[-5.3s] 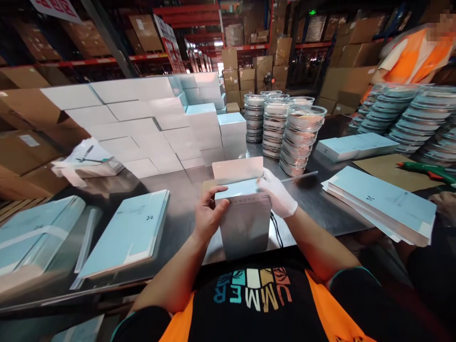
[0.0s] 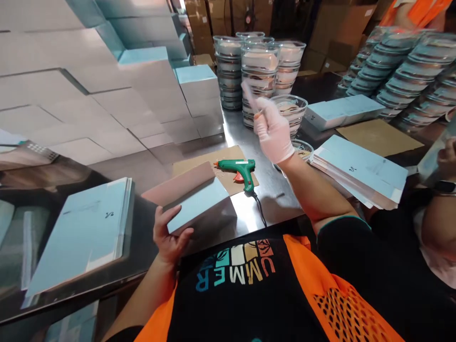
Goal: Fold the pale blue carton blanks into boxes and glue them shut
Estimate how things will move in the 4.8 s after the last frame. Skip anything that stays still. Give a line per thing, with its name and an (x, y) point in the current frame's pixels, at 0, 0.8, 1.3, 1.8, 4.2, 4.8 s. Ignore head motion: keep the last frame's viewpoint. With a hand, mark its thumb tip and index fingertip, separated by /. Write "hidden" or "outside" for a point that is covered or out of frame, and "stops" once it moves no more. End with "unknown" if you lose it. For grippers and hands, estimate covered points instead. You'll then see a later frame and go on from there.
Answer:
pale blue carton: (196, 204) (199, 208) (208, 215) (208, 215) (186, 205) (191, 205)
green glue gun: (239, 170) (239, 170) (232, 170) (232, 173) (230, 185) (234, 172)
long translucent glue stick: (250, 98) (258, 167) (290, 176) (282, 178) (348, 227) (332, 221)
left hand: (192, 231)/(176, 212) (186, 238)/(178, 213) (245, 175)/(241, 163) (244, 180)/(243, 170) (161, 220)/(159, 202) (182, 213)/(172, 198)
right hand: (253, 123)/(247, 111) (261, 171)/(259, 171) (257, 172)/(255, 171) (249, 174)/(247, 172) (229, 200)/(226, 200) (230, 187)/(232, 195)

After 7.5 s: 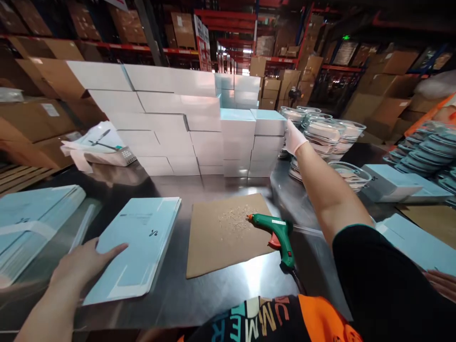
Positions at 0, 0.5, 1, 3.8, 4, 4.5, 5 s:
pale blue carton: (137, 245) (191, 218) (257, 244) (263, 274) (267, 280) (266, 296) (248, 238)
clear lidded oval container: (349, 177) (349, 177) (349, 177) (349, 177) (349, 177) (349, 177) (347, 222)

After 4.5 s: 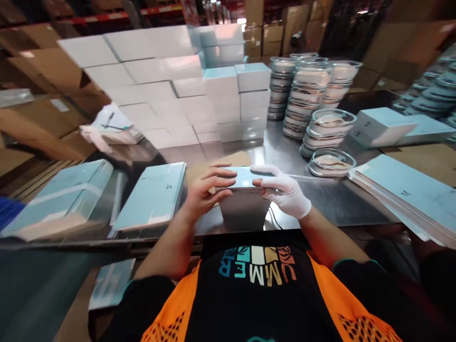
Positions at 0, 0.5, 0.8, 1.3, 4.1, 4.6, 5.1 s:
pale blue carton: (243, 198) (237, 176) (234, 166) (244, 183) (235, 188) (233, 187) (235, 192)
green glue gun: (277, 177) (277, 177) (277, 177) hidden (265, 171) (270, 163) hidden
long translucent glue stick: (306, 177) (306, 177) (306, 177) (306, 177) (355, 247) (352, 232) hidden
clear lidded oval container: (331, 163) (335, 163) (320, 144) (244, 169) hidden hidden hidden
right hand: (257, 195)/(246, 182) (317, 162)/(320, 160) (331, 147)/(327, 147) (272, 181)/(269, 153) (261, 181)/(262, 189) (262, 175)/(266, 181) unknown

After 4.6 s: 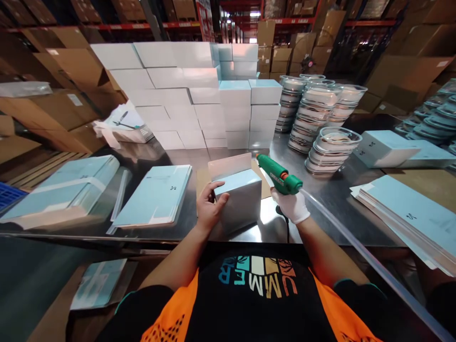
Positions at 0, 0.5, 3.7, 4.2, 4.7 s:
pale blue carton: (237, 195) (239, 200) (234, 75) stops
pale blue carton: (156, 196) (156, 196) (164, 192) (180, 162) (251, 193)
green glue gun: (278, 175) hidden (258, 187) stops
long translucent glue stick: (360, 253) hidden (304, 183) stops
left hand: (228, 192)/(223, 185) (219, 185)/(221, 181) (158, 193)/(139, 195) (165, 165)/(162, 167) unknown

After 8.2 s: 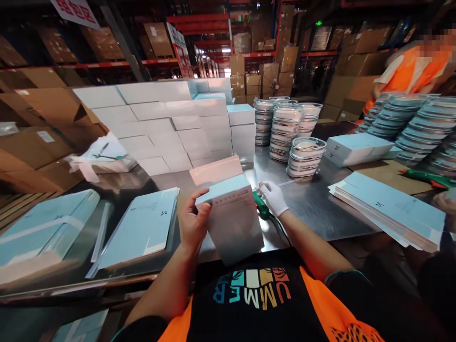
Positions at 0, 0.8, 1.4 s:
green glue gun: (261, 204) (255, 201) (250, 199)
left hand: (209, 201)/(208, 191) (225, 211)/(229, 205) unknown
right hand: (255, 176)/(253, 178) (252, 207)/(244, 202) (277, 153)/(284, 143)

